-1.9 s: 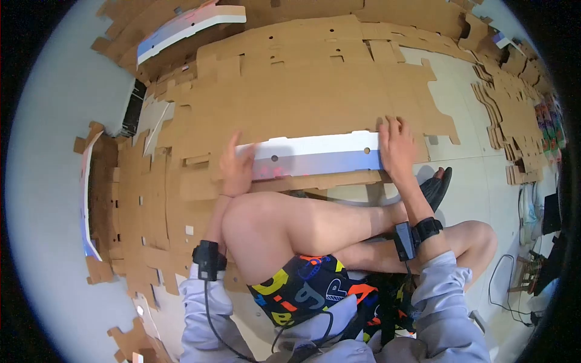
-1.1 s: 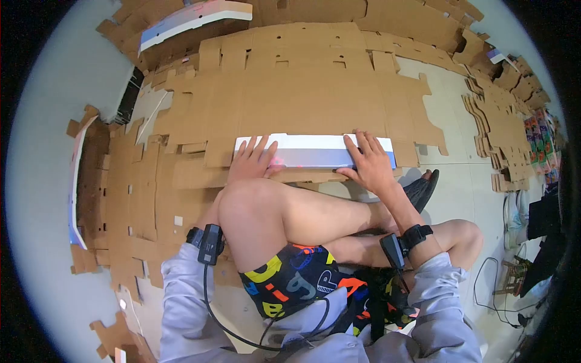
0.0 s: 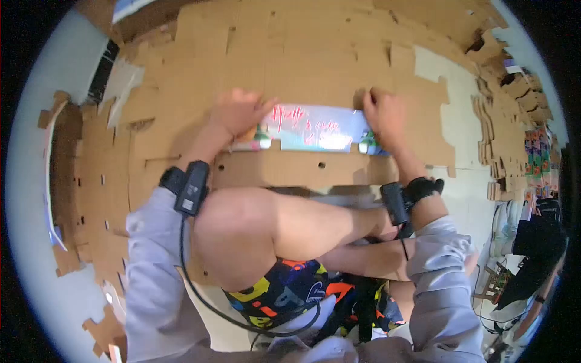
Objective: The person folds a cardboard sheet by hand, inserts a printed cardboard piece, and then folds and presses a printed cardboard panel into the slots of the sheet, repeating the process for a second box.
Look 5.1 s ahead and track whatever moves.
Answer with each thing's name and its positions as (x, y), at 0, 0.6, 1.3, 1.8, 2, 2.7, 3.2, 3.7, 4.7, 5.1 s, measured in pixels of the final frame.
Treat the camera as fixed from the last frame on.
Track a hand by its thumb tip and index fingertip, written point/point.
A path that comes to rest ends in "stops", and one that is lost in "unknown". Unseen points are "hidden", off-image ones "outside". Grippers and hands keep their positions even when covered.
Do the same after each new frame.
die-cut cardboard box sheet with printed side: (313, 73) (303, 93) (321, 95) (308, 107) (309, 99) (317, 105) (331, 101) (322, 102) (340, 118) (342, 96)
left hand: (274, 105)/(258, 105) (244, 150)/(237, 134) (164, 162)/(165, 148) (185, 191)/(189, 165) (186, 169)/(185, 162) (189, 149)/(165, 126) (206, 118)/(206, 90) (182, 120)/(189, 115) (249, 114)/(239, 97) (242, 114)/(235, 94)
right hand: (366, 93)/(371, 98) (360, 156)/(374, 135) (438, 205)/(442, 189) (430, 221)/(432, 181) (440, 191)/(440, 187) (445, 157)/(453, 135) (433, 141)/(431, 126) (445, 138)/(431, 134) (415, 143)/(414, 131) (413, 143)/(408, 142)

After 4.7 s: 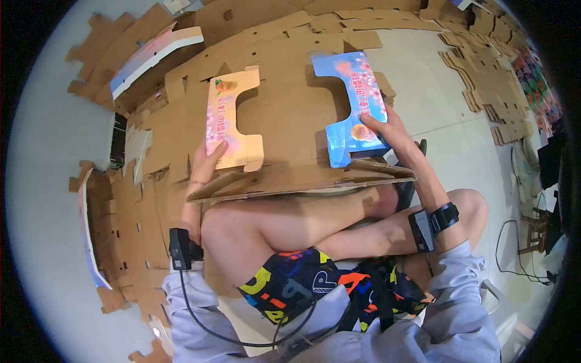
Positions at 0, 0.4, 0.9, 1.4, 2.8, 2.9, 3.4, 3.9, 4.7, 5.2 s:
die-cut cardboard box sheet with printed side: (292, 123) (287, 105) (305, 17) (291, 55) (296, 92) (290, 93) (290, 93) (271, 110) (276, 117) (266, 107)
left hand: (225, 143)/(219, 134) (223, 146)/(217, 133) (99, 141)/(102, 107) (155, 168)/(174, 152) (260, 190)/(259, 147) (258, 191)/(259, 146) (239, 180)/(233, 169) (243, 154)/(235, 140) (254, 191)/(253, 168) (252, 149)/(250, 150)
right hand: (363, 115)/(369, 106) (362, 116)/(364, 118) (451, 61)/(441, 51) (342, 183)/(339, 186) (370, 151)/(374, 142) (362, 156)/(367, 145) (354, 161)/(360, 153) (323, 138)/(330, 113) (315, 188)/(311, 157) (300, 127)/(323, 127)

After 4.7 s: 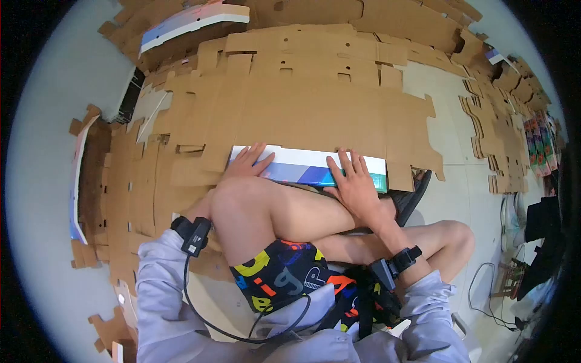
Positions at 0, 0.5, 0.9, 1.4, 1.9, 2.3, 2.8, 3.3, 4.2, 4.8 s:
die-cut cardboard box sheet with printed side: (309, 113) (303, 102) (303, 97) (306, 96) (316, 113) (312, 109) (326, 107) (357, 118) (364, 114) (389, 112)
left hand: (267, 177)/(273, 154) (280, 136)/(275, 137) (285, 116)/(268, 125) (286, 119)/(278, 119) (189, 149)/(190, 150) (195, 154)/(194, 150) (193, 138)/(199, 135) (173, 165)/(194, 129) (244, 134)/(246, 123) (261, 192)/(258, 156)
right hand: (328, 187)/(332, 158) (331, 128)/(348, 134) (331, 108)/(341, 114) (340, 104)/(350, 109) (421, 161)/(421, 166) (416, 165)/(417, 161) (410, 191)/(398, 188) (358, 210)/(314, 200) (328, 184)/(330, 178) (395, 184)/(379, 181)

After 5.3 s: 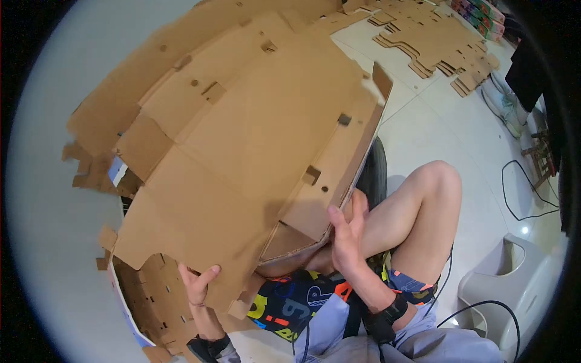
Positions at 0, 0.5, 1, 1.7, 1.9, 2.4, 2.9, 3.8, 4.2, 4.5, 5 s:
die-cut cardboard box sheet with printed side: (263, 132) outside (423, 34) (423, 34) hidden hidden hidden hidden hidden hidden hidden
die-cut cardboard box sheet with printed side: (206, 154) (206, 154) (206, 154) (178, 195) (172, 193) (179, 184) (184, 194) (185, 184) (165, 183) (198, 194) (194, 195)
left hand: (217, 267)/(200, 243) (264, 28)/(253, 22) (201, 239)/(198, 224) (209, 257)/(203, 242) (184, 236)/(176, 229) (181, 225)/(176, 224) (199, 226)/(196, 225) (227, 233)/(213, 213) (179, 234)/(174, 230) (215, 247)/(211, 241) (219, 225)/(210, 228)
right hand: (331, 207)/(347, 186) (493, 36)/(473, 37) (350, 150)/(345, 137) (306, 188)/(297, 163) (288, 144)/(286, 125) (261, 164)/(267, 154) (272, 152)/(274, 135) (273, 166)/(254, 155) (247, 145)/(240, 140) (279, 205)/(278, 191) (257, 191)/(276, 171)

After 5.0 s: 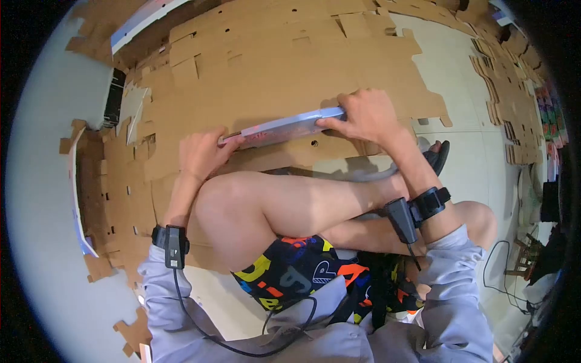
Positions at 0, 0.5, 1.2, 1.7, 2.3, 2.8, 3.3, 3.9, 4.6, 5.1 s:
die-cut cardboard box sheet with printed side: (277, 86) (277, 75) (270, 69) (294, 81) (311, 118) (413, 56) outside (312, 66) (301, 50) (298, 54)
left hand: (239, 141)/(223, 140) (244, 110)/(230, 124) (253, 128)/(244, 120) (349, 130)/(359, 117) (336, 225)/(357, 205) (368, 249)/(406, 245) (204, 80)/(210, 78) (208, 140)/(196, 126) (171, 126)/(184, 119) (197, 155)/(185, 139)
right hand: (322, 124)/(352, 113) (314, 86)/(342, 92) (332, 95)/(350, 100) (403, 108)/(394, 103) (419, 121)/(435, 122) unknown

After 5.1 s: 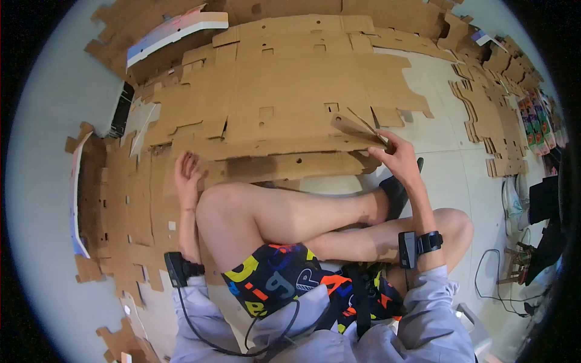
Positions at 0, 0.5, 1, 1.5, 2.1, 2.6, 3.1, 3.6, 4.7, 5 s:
die-cut cardboard box sheet with printed side: (290, 86) (295, 85) (291, 100) (293, 103) (291, 111) (288, 100) (289, 96) (293, 98) (297, 111) (297, 108)
left hand: (199, 168)/(189, 153) (250, 171)/(250, 155) (242, 152)/(240, 155) (263, 171)/(263, 145) (258, 184)/(266, 160) (256, 141)/(245, 139) (256, 104)/(247, 111) (245, 123)/(246, 127) (206, 138)/(202, 132) (211, 131)/(186, 119)
right hand: (373, 149)/(379, 136) (357, 160)/(361, 146) (351, 132)/(361, 135) (348, 126)/(354, 124) (323, 181)/(326, 146) (313, 135)/(338, 133) (320, 91)/(332, 97) (334, 113)/(344, 117) (383, 123)/(399, 114) (384, 126)/(410, 115)

